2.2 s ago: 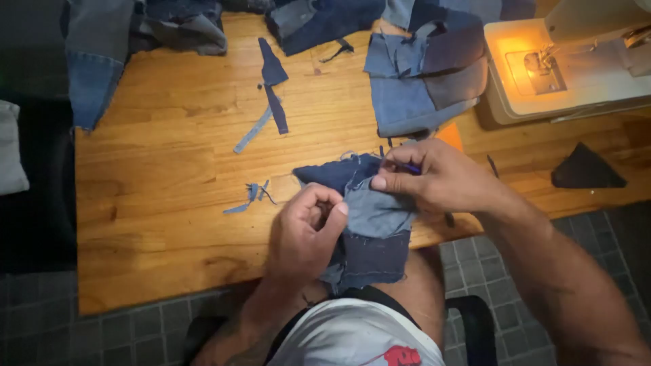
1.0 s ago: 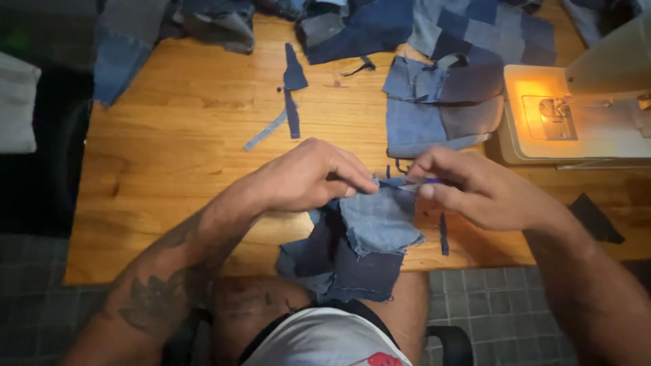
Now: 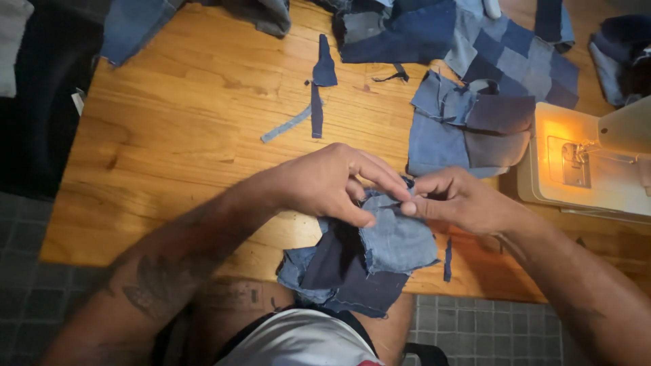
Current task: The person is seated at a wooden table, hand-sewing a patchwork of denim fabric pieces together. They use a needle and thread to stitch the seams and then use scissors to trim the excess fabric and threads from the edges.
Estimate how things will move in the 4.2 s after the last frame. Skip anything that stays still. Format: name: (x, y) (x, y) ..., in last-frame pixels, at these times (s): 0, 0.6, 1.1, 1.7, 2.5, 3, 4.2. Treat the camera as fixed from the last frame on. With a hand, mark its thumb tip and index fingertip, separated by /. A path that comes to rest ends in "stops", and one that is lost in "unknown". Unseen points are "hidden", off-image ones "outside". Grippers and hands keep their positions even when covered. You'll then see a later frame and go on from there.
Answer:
purple thread snips: (405, 202) (399, 203) (402, 208) (385, 206) hidden hidden hidden
left hand: (374, 226)/(409, 199) (371, 223)/(408, 200) (369, 227)/(409, 202) (368, 220)/(409, 196) (367, 225)/(410, 200) (364, 227)/(409, 203) (362, 186)/(365, 160)
right hand: (406, 209)/(411, 220) (401, 214)/(412, 220) (401, 215)/(406, 217) (393, 212)/(398, 216) (380, 216)/(393, 224) (372, 220)/(381, 217) (432, 214)/(442, 232)

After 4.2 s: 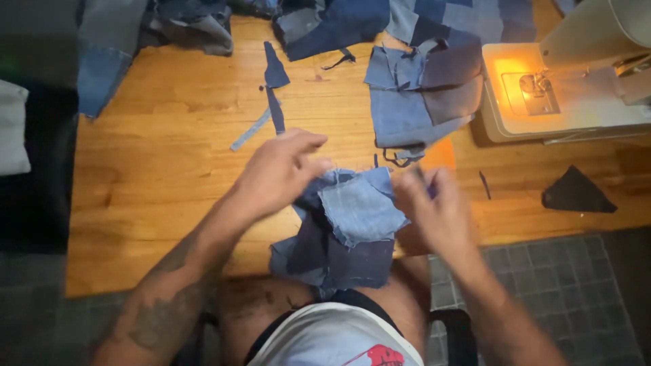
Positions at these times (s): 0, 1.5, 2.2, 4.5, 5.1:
denim patchwork strip: (348, 226) (288, 193) (283, 219) (307, 159) (327, 148)
purple thread snips: hidden (361, 168) (458, 155) hidden (373, 220)
left hand: (328, 164)/(327, 140) (220, 111)/(207, 98) (111, 186)/(34, 198) (173, 241)/(158, 253) (300, 202)/(299, 192)
right hand: (406, 175)/(422, 190) (351, 171)/(383, 187) (413, 192)/(420, 180) (379, 36)/(385, 40) (372, 230)/(363, 208)

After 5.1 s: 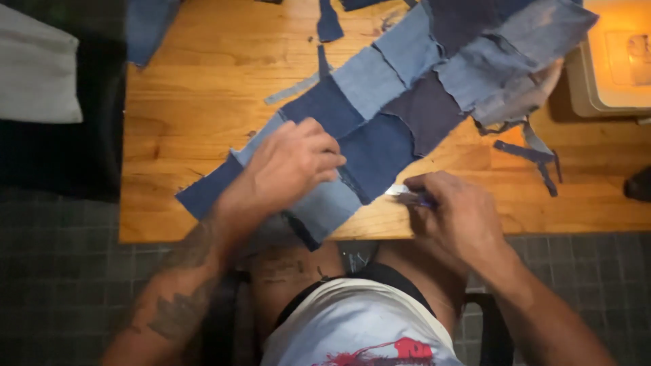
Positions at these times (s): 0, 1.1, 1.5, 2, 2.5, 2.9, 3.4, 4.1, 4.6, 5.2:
denim patchwork strip: (381, 117) (394, 119) (388, 126) (396, 129) (407, 130) (417, 131) (408, 132) (384, 141) (385, 142) (398, 145)
purple thread snips: (419, 199) (416, 171) (426, 170) (435, 174) (436, 181) (445, 186) (456, 170) (449, 183) (453, 194) (456, 178)
left hand: (345, 175)/(344, 164) (343, 155)/(342, 149) (338, 146)/(327, 157) (351, 139)/(349, 146) (395, 182)/(400, 169) (398, 179)/(407, 174) (369, 194)/(383, 147) (310, 166)/(273, 151) (323, 166)/(297, 167) (353, 178)/(351, 163)
right hand: (417, 210)/(410, 186) (390, 179)/(391, 178) (397, 173)/(399, 189) (402, 181)/(400, 185) (403, 183)/(409, 191) (458, 187)/(433, 187) (418, 172)/(422, 168) (422, 176)/(426, 172) (428, 188)/(433, 176) (439, 168)/(440, 165)

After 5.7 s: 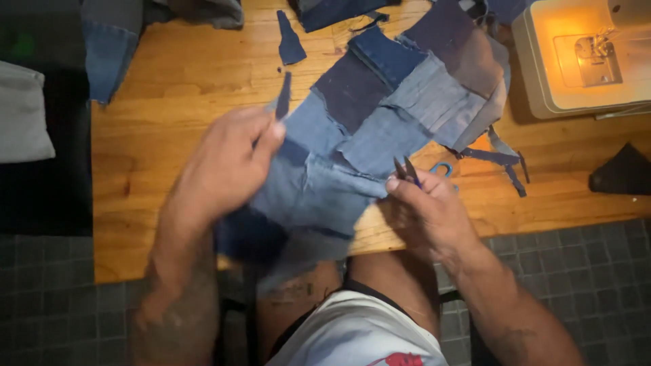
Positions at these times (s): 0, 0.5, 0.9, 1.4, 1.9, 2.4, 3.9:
denim patchwork strip: (346, 153) (330, 154) (323, 142) (321, 145) (327, 141) (326, 134) (321, 142)
purple thread snips: (409, 174) (378, 199) (394, 225) (387, 175) (404, 161) (383, 219) (380, 225)
left hand: (281, 124)/(259, 151) (351, 84)/(327, 65) (355, 210)/(351, 193) (348, 204)/(323, 200) (353, 204)/(343, 218) (369, 195)/(350, 211) (369, 212)/(351, 229)
right hand: (387, 185)/(397, 194) (364, 209)/(391, 239) (369, 231)/(379, 247) (364, 178)/(365, 183) (373, 164)/(392, 183) (398, 221)/(369, 227) (389, 233)/(374, 251)

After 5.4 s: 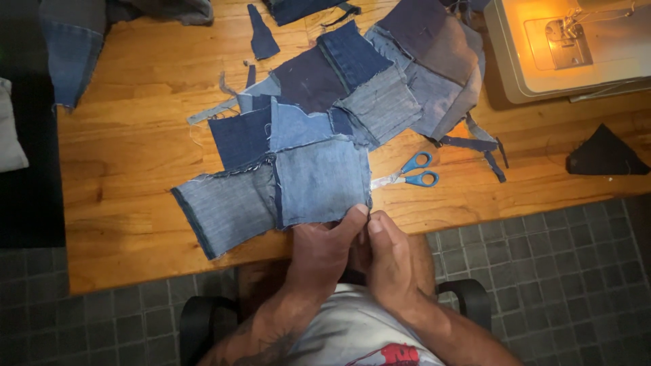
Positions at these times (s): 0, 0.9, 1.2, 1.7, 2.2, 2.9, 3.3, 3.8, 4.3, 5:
left hand: (361, 208)/(343, 224) (360, 204)/(350, 233) (358, 206)/(340, 227) (361, 213)/(346, 232) (361, 211)/(354, 240) (359, 214)/(344, 229) (361, 215)/(348, 227) (359, 218)/(346, 227) (363, 218)/(351, 226) (364, 200)/(343, 178)

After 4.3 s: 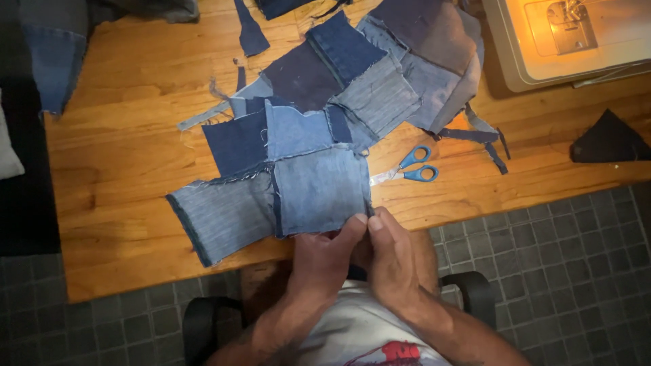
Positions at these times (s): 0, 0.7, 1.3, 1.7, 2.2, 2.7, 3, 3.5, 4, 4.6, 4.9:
denim patchwork strip: (301, 137) (303, 139) (303, 139) (302, 141) (304, 144) (305, 144) (305, 145) (308, 145) (310, 147) stops
left hand: (361, 217)/(348, 225) (360, 199)/(338, 177) (358, 200)/(336, 179) (358, 203)/(333, 180) (359, 207)/(331, 183) (359, 204)/(337, 184) (357, 210)/(329, 191) (357, 217)/(336, 198) (360, 218)/(332, 192) (359, 219)/(328, 195) (363, 222)/(331, 194)

